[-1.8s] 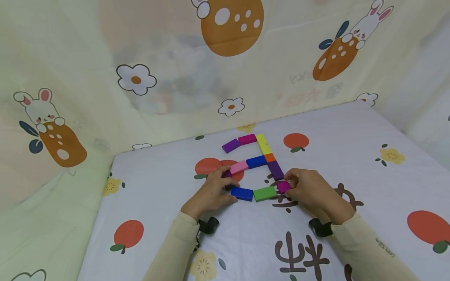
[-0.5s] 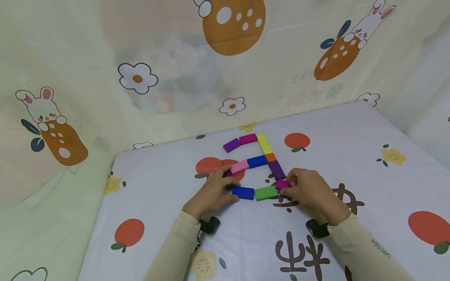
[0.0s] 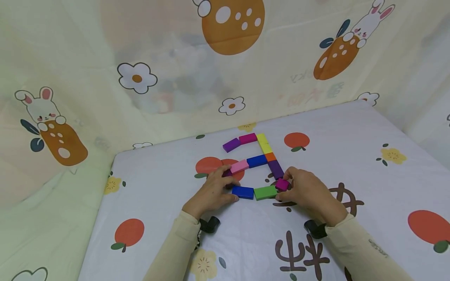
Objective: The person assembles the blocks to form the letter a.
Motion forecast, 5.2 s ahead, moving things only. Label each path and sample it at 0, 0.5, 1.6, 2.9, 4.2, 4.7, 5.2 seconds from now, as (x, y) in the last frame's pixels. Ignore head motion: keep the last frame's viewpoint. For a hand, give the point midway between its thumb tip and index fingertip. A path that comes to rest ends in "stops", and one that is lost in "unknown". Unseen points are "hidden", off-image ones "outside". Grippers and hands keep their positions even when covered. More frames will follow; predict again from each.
right hand: (285, 188) (285, 187) (295, 185) (313, 178) (308, 175) stops

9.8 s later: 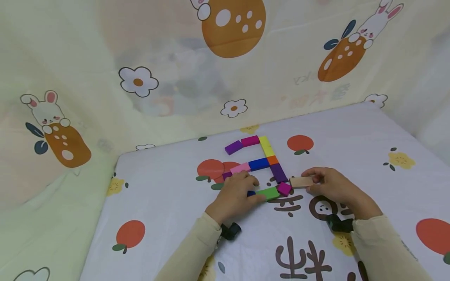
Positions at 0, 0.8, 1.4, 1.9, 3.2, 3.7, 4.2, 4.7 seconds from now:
left hand: (266, 189) (246, 171) (246, 171) (258, 168) (268, 199) (269, 201) (269, 201) (262, 199)

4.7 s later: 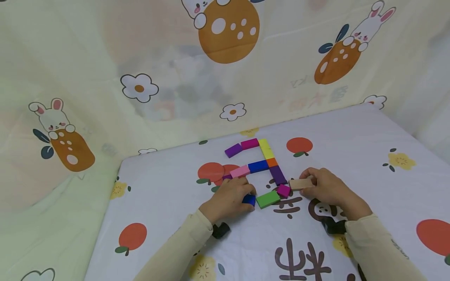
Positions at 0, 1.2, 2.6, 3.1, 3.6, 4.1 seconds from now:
dark purple block: (227, 178) (230, 185) hidden hidden (230, 186) (230, 186)
left hand: (261, 201) (243, 182) (258, 201) (255, 199) (243, 178) (236, 152)

